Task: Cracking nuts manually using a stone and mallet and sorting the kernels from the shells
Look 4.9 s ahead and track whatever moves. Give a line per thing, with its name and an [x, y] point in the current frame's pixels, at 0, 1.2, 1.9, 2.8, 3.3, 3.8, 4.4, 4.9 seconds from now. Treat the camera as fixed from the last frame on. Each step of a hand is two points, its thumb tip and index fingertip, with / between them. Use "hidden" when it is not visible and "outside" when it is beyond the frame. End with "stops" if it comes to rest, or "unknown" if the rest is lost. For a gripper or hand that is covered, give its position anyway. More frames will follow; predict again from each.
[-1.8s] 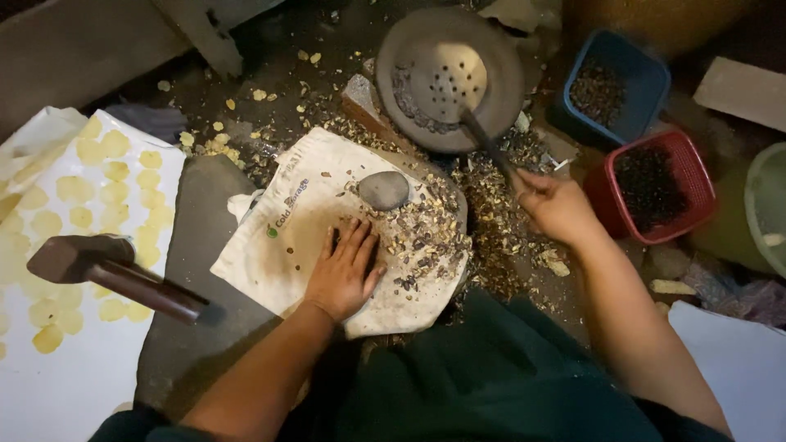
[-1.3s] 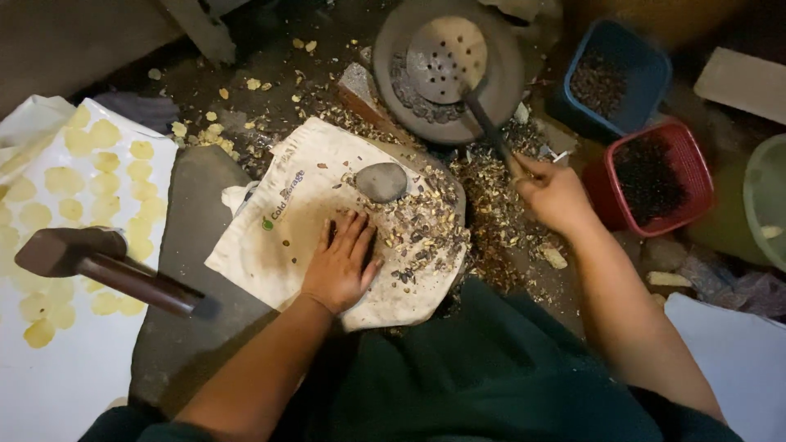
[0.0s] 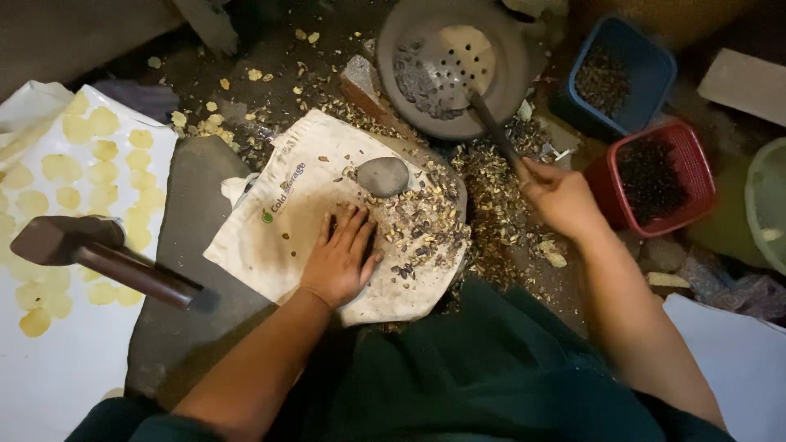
perforated metal ladle with wooden handle: [474, 98] [475, 95] [479, 97] [462, 99] [429, 143] [474, 91] [446, 102] [446, 102]
round grey stone: [382, 177] [382, 177] [382, 177] [382, 177] [382, 177] [382, 177] [380, 188] [366, 206]
left hand: [382, 255]/[375, 222] [384, 257]/[381, 226] [385, 257]/[380, 223] [384, 255]/[379, 224] [384, 230]/[321, 189] [354, 226]/[348, 214] [349, 245]/[332, 218] [333, 239]/[332, 235]
right hand: [523, 189]/[522, 166] [531, 179]/[538, 162] [567, 149]/[563, 141] [559, 153]/[561, 147] [568, 241]/[561, 214] [518, 154]/[521, 135] [377, 202]/[371, 170] [361, 226]/[364, 197]

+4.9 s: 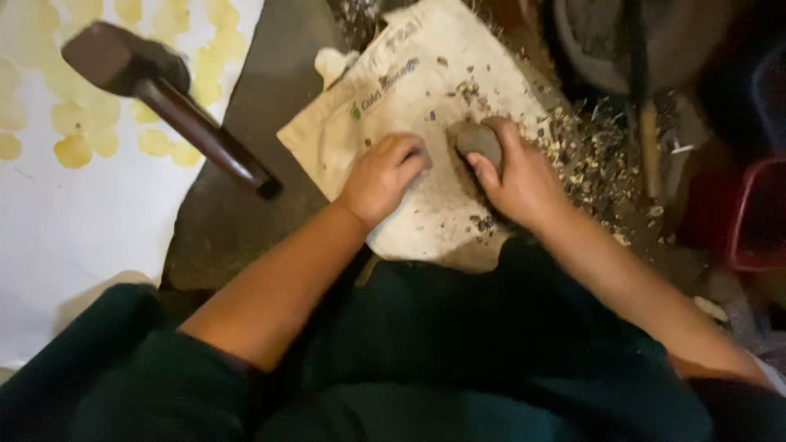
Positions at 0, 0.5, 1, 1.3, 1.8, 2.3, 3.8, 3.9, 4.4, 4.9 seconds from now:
round grey stone: [476, 144] [472, 156] [500, 145] [480, 121] [472, 137] [486, 130] hidden hidden hidden [499, 158]
dark brown mallet: [155, 91] [155, 91] [155, 91] [155, 91] [155, 91] [155, 91] [155, 91] [155, 91] [155, 91] [156, 114]
left hand: [422, 168]/[420, 163] [423, 142]/[422, 139] [429, 140]/[435, 132] [438, 139]/[440, 127] [437, 146]/[434, 131] [417, 143]/[428, 129] [455, 141]/[466, 131] [460, 143]/[467, 127] outside [117, 187]/[113, 179]
right hand: [470, 166]/[483, 133] [467, 173]/[481, 143] [492, 161]/[510, 126] [470, 138]/[490, 103] [462, 150]/[482, 124] [477, 157]/[493, 118] [492, 142]/[480, 130] [502, 139]/[491, 128] [242, 159]/[266, 127] [172, 137]/[209, 124]

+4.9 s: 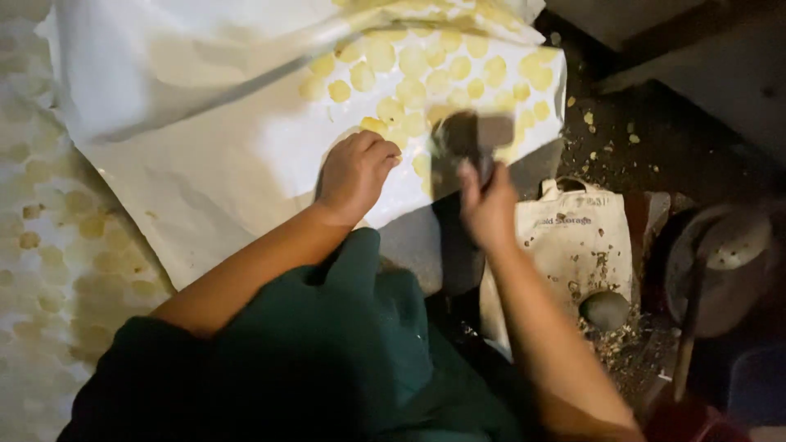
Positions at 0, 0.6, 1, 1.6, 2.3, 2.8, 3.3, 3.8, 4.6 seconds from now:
dark brown mallet: [478, 150] [420, 185] [422, 177] [433, 158] [480, 176] [479, 178] [444, 183] [423, 176] [510, 203]
white plastic sheet with flattened yellow chips: [282, 104] [282, 104] [282, 104] [282, 104] [282, 104] [285, 100] [184, 93] [212, 105] [209, 117]
left hand: [394, 161]/[397, 155] [355, 148]/[357, 139] [351, 147]/[358, 141] [350, 145]/[359, 139] outside outside [24, 263]/outside [248, 179]/[222, 150] [349, 203]/[342, 211]
right hand: [465, 165]/[481, 171] [409, 197]/[434, 201] [411, 194]/[435, 200] [415, 178]/[436, 185] [465, 194]/[474, 199] [462, 197]/[483, 193] [436, 208]/[457, 203] [416, 202]/[440, 191] [485, 228]/[502, 221]

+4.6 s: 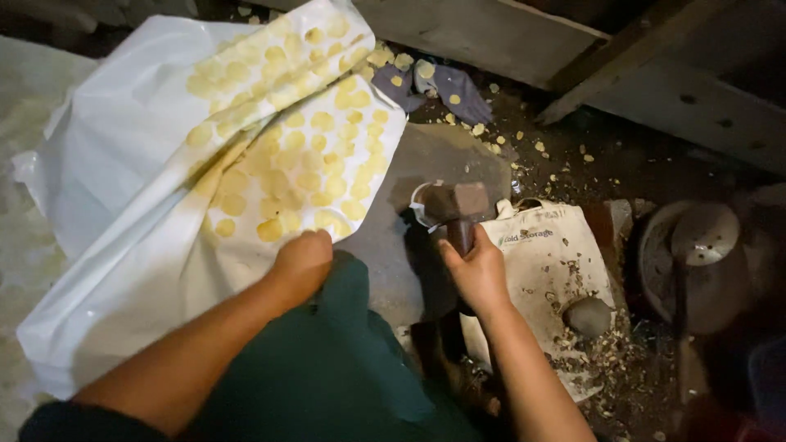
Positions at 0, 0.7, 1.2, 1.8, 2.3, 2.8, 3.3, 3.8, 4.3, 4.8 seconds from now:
perforated metal ladle with wooden handle: [683, 264] [683, 264] [683, 264] [683, 264] [683, 264] [683, 264] [683, 264] [683, 264] [683, 264] [760, 302]
dark brown mallet: [458, 219] [435, 219] [411, 175] [398, 195] [429, 213] [426, 195] [418, 199] [431, 206] stops
white plastic sheet with flattened yellow chips: [209, 190] [271, 189] [267, 190] [262, 193] [318, 161] [286, 155] [498, 227] stops
left hand: [327, 243]/[322, 251] [129, 113]/[82, 108] unknown
right hand: [441, 244]/[458, 237] [424, 240]/[441, 242] [401, 193]/[422, 194] [392, 221]/[410, 219] [417, 236]/[439, 234] [416, 219]/[436, 218] [410, 220]/[430, 217] [617, 290]/[632, 280] [686, 329]/[664, 334] [736, 403]/[777, 378]

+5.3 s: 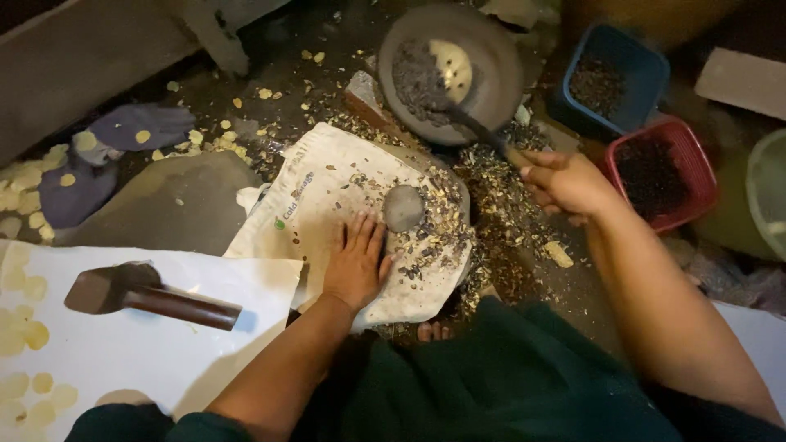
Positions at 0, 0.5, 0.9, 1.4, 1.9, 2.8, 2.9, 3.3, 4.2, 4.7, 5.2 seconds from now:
perforated metal ladle with wooden handle: [454, 110] [478, 84] [482, 97] [485, 95] [472, 113] [463, 107] [470, 99] [465, 105] [460, 109] [430, 138] [459, 87]
left hand: [393, 259]/[385, 224] [386, 261]/[385, 252] [375, 256]/[375, 235] [377, 250]/[375, 235] [376, 250]/[374, 237] [375, 253]/[370, 239] [375, 252]/[370, 238] [375, 249]/[370, 238] [375, 253]/[370, 237] [380, 229]/[322, 191] [361, 231]/[362, 221]
right hand: [526, 175]/[524, 159] [545, 197]/[540, 164] [544, 185]/[542, 159] [560, 179]/[554, 156] [564, 173]/[562, 153] [578, 160]/[574, 142] [577, 162]/[575, 143] [574, 165]/[573, 148] [572, 168]/[572, 147] [579, 217]/[570, 185] [523, 162]/[534, 142]

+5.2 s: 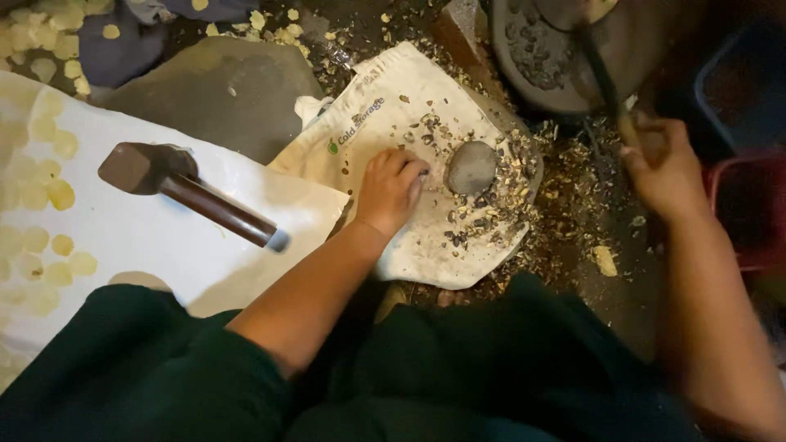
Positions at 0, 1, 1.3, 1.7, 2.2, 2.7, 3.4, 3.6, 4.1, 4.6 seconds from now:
perforated metal ladle with wooden handle: [583, 37] [565, 73] stops
round grey stone: [470, 167] [459, 151] [456, 162] [455, 182] [453, 160] [437, 161] [454, 169] [470, 160] [454, 155] [432, 163]
left hand: [421, 176]/[426, 165] [415, 174]/[417, 163] [414, 172]/[412, 162] [425, 175]/[421, 168] [410, 173]/[412, 160] [413, 173]/[409, 156] [429, 171]/[426, 162] [427, 176]/[423, 156] [411, 169]/[417, 160] [411, 172]/[412, 156]
right hand: [628, 149]/[651, 130] [448, 173]/[463, 137] [440, 173]/[455, 145] [446, 195]/[453, 164] [440, 173]/[452, 142] [424, 181]/[432, 144] [453, 184]/[462, 156] [463, 175]/[475, 144] [445, 171]/[458, 143] [435, 182]/[438, 148]

